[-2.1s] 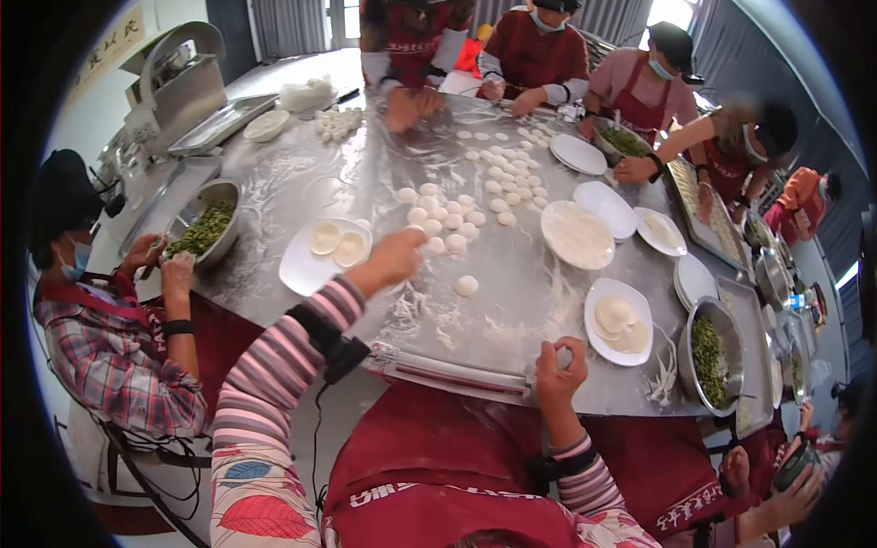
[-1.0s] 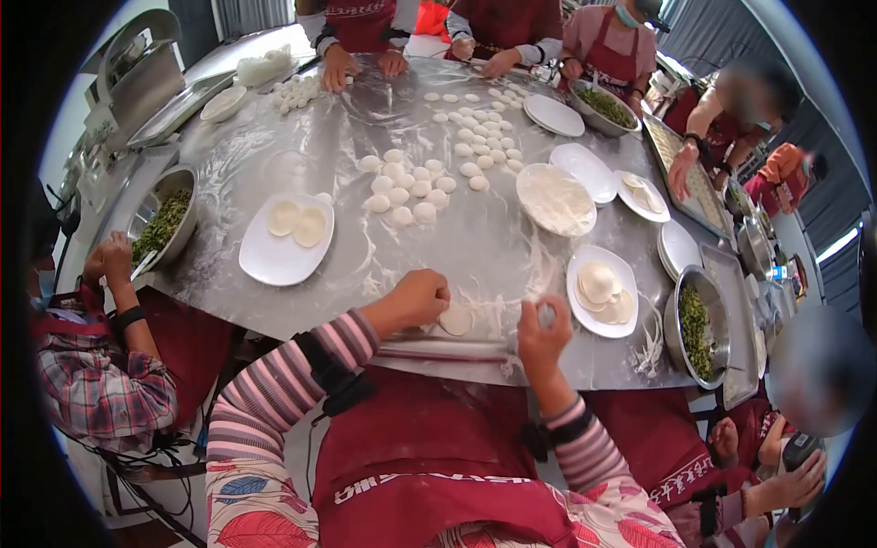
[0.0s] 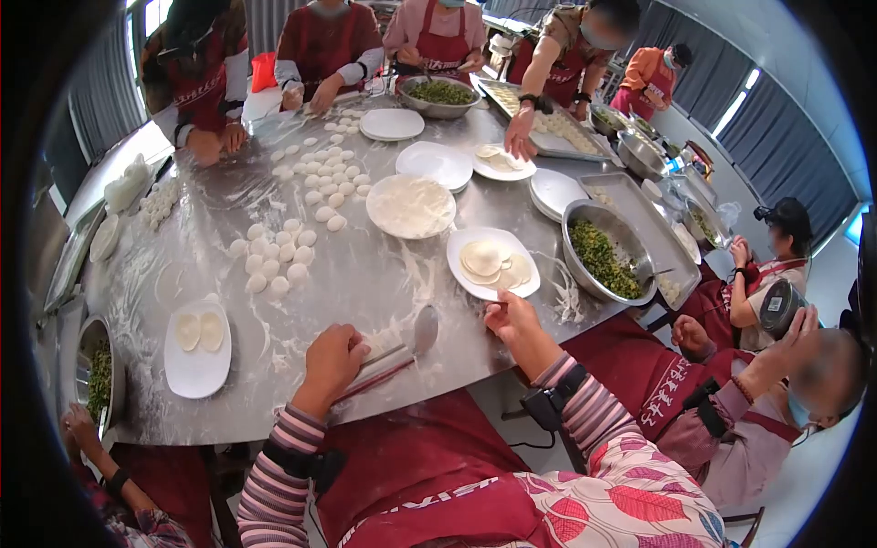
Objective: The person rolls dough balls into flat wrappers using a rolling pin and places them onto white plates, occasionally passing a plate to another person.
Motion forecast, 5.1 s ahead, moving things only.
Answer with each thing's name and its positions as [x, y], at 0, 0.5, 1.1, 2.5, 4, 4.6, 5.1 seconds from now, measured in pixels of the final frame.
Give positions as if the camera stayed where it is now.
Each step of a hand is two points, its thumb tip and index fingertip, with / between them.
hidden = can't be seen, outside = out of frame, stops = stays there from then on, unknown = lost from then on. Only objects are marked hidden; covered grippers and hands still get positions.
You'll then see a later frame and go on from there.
metal rolling pin with handle: [373, 373] [373, 373] [373, 373] [364, 379] [368, 393] [361, 371] [363, 364]
white plate with a stack of wrappers: [492, 264] [514, 204] [522, 164] [482, 167] hidden hidden hidden
right hand: [498, 292]/[496, 293] [522, 225]/[521, 225] [526, 180]/[525, 178] [404, 320]/[410, 322] [407, 319]/[420, 324] [391, 296]/[406, 298] [387, 288]/[402, 293]

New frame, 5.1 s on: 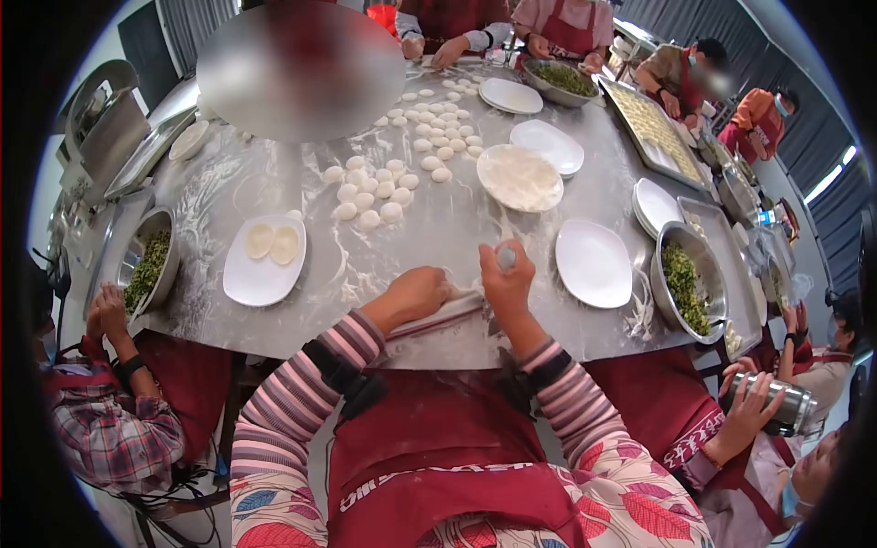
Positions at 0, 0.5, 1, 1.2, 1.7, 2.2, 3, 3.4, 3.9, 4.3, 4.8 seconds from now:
metal rolling pin with handle: [436, 316] [430, 313] [454, 342] [449, 353] [426, 358] [416, 353] [423, 347] [422, 352] [428, 353] stops
round dough piece / wrapper: [458, 292] [434, 294] [572, 279] stops
round dough piece / wrapper: hidden hidden hidden hidden [288, 210] hidden hidden [362, 253] [430, 326] [443, 324] [442, 328]
bunch of dough balls: [371, 190] [371, 190] [371, 190] [371, 190] [371, 190] [371, 190] [411, 209] [425, 238] stops
left hand: [441, 294]/[441, 285] [425, 289]/[423, 286] [566, 239]/[558, 247] [562, 249]/[551, 256] [505, 246]/[495, 252] [315, 193]/[304, 186] [414, 206]/[402, 185] [356, 251]/[345, 241] [435, 315]/[432, 308] [439, 307]/[435, 303] [431, 314]/[429, 309]
right hand: [485, 248]/[498, 257] [482, 244]/[495, 252] [502, 318]/[515, 323] [502, 319]/[514, 325] [508, 329]/[514, 333] [504, 326]/[512, 331] [502, 307]/[511, 309] stops

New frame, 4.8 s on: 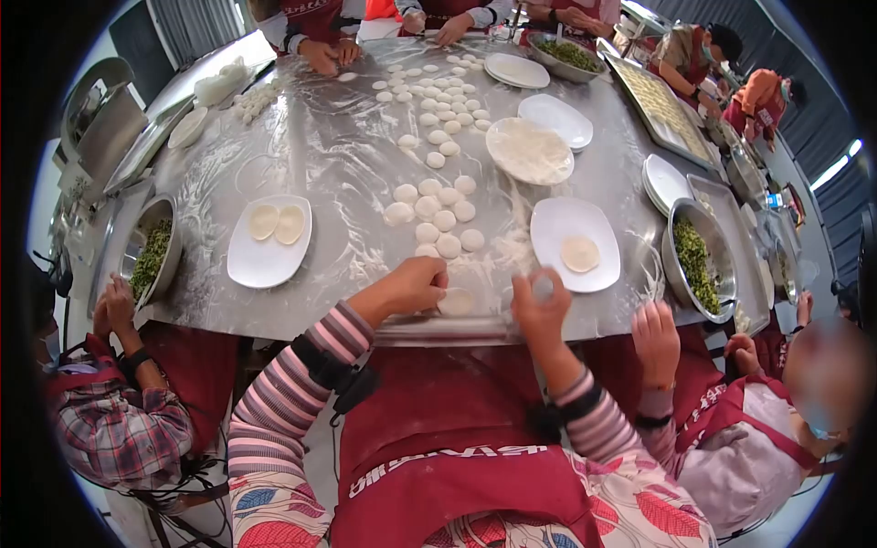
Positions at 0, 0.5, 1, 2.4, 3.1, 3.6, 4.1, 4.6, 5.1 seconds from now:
metal rolling pin with handle: [444, 333] [443, 309] [445, 296] [447, 304] [464, 333] [462, 331] [479, 330] [463, 330] [450, 333]
round dough piece / wrapper: [455, 303] [461, 281] [467, 273] [470, 276] [526, 259] [525, 243] [518, 244] [565, 250] [565, 250]
left hand: [443, 289]/[440, 284] [449, 287]/[446, 281] [456, 277]/[451, 273] [451, 273]/[452, 269] [517, 253]/[510, 254] [477, 242]/[479, 233] [514, 235]/[504, 227] [505, 213]/[510, 202] [455, 281]/[451, 268]
right hand: [515, 277]/[525, 281] [505, 244]/[519, 247] [500, 229]/[516, 233] [504, 238]/[517, 242] [521, 290]/[535, 297] [517, 285]/[532, 292] [518, 289]/[532, 294] [516, 291]/[530, 297] [514, 283]/[528, 287]

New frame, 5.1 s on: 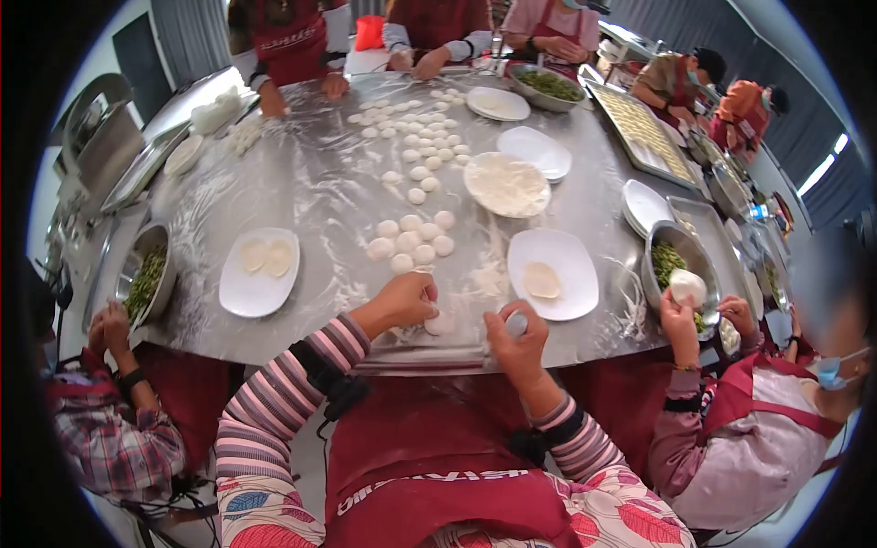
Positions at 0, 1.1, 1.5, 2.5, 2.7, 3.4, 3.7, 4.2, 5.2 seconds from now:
metal rolling pin with handle: [428, 362] [422, 337] [413, 323] [422, 340] [419, 347] [421, 360] [419, 322] [429, 365] [426, 339]
round dough piece / wrapper: [438, 322] [438, 310] [437, 311] [436, 313] [435, 319] [429, 326] [430, 301] [555, 280] [555, 280]
left hand: [434, 313]/[430, 300] [425, 311]/[419, 308] [421, 305]/[415, 300] [425, 308]/[421, 304] [422, 321]/[420, 315] [417, 311]/[416, 305] [424, 306]/[420, 304] [485, 230]/[478, 228] [426, 312]/[425, 312]
right hand: [488, 314]/[501, 317] [477, 281]/[493, 285] [468, 253]/[482, 261] [477, 278]/[493, 277] [482, 289]/[499, 289] [484, 298]/[499, 301] [470, 260]/[487, 258] [488, 324]/[503, 328] [480, 274]/[490, 280]

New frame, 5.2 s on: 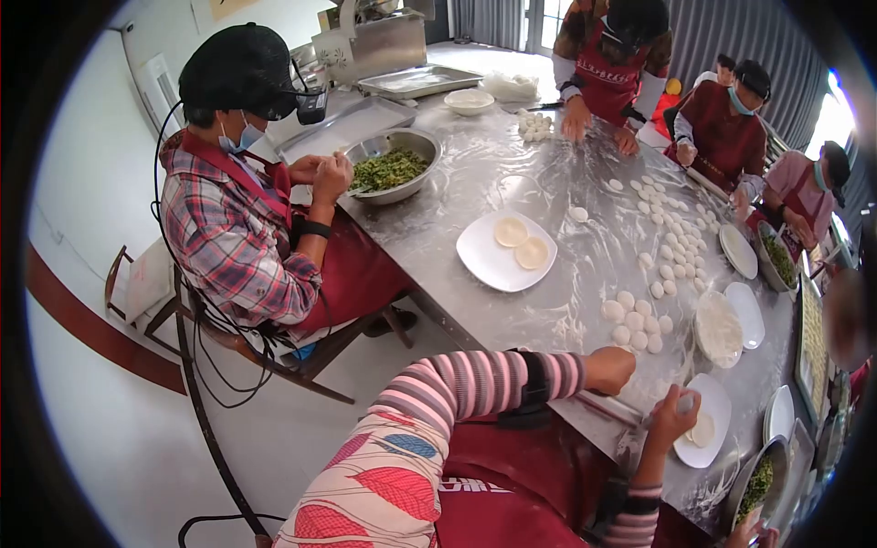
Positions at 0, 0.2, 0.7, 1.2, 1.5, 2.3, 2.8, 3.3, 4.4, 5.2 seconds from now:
metal rolling pin with handle: [603, 404] [594, 408] [589, 415] [603, 400] [584, 415] [594, 411] [597, 413] [592, 409] [601, 415] [606, 392]
round dough piece / wrapper: hidden [615, 392] [611, 400] [614, 397] [615, 396] [604, 394] [604, 389] [599, 389] [706, 408] [706, 408]
left hand: [615, 384]/[615, 384] [608, 380]/[605, 380] [606, 388]/[605, 387] [609, 383]/[608, 383] [610, 381]/[609, 378] [616, 384]/[611, 379] [616, 378]/[615, 375] [615, 373]/[613, 370] [635, 364]/[643, 352] [622, 384]/[622, 380]
right hand: [675, 386]/[678, 396] [673, 401]/[674, 412] [665, 412]/[668, 419] [677, 382]/[679, 390] [662, 412]/[664, 424] [665, 405]/[672, 412] [664, 410]/[679, 413] [661, 412]/[672, 417] [663, 415]/[672, 423] [671, 370]/[680, 378]

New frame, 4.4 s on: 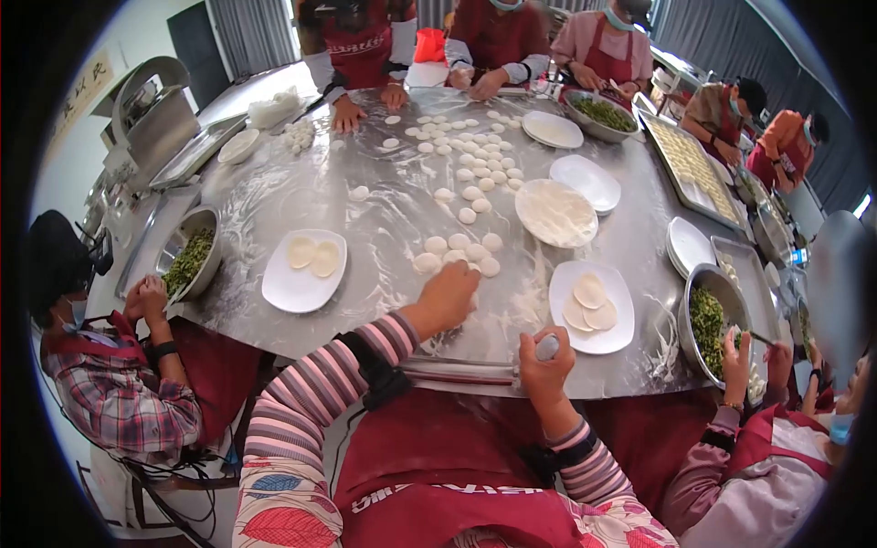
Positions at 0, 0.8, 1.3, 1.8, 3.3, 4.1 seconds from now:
metal rolling pin with handle: [455, 373] [451, 346] [451, 362] [450, 371] [467, 347] [465, 341]
round dough piece / wrapper: hidden [473, 326] [466, 338] [469, 340] [492, 318] hidden
left hand: [471, 301]/[471, 286] [470, 327]/[469, 323] [464, 326]/[463, 320] [461, 330]/[458, 325] [478, 324]/[470, 323] [470, 325]/[472, 321]
right hand: [524, 335]/[539, 338] [505, 288]/[522, 289] [519, 316]/[535, 321] [521, 321]/[538, 319] [516, 286]/[524, 287] [510, 283]/[523, 291]

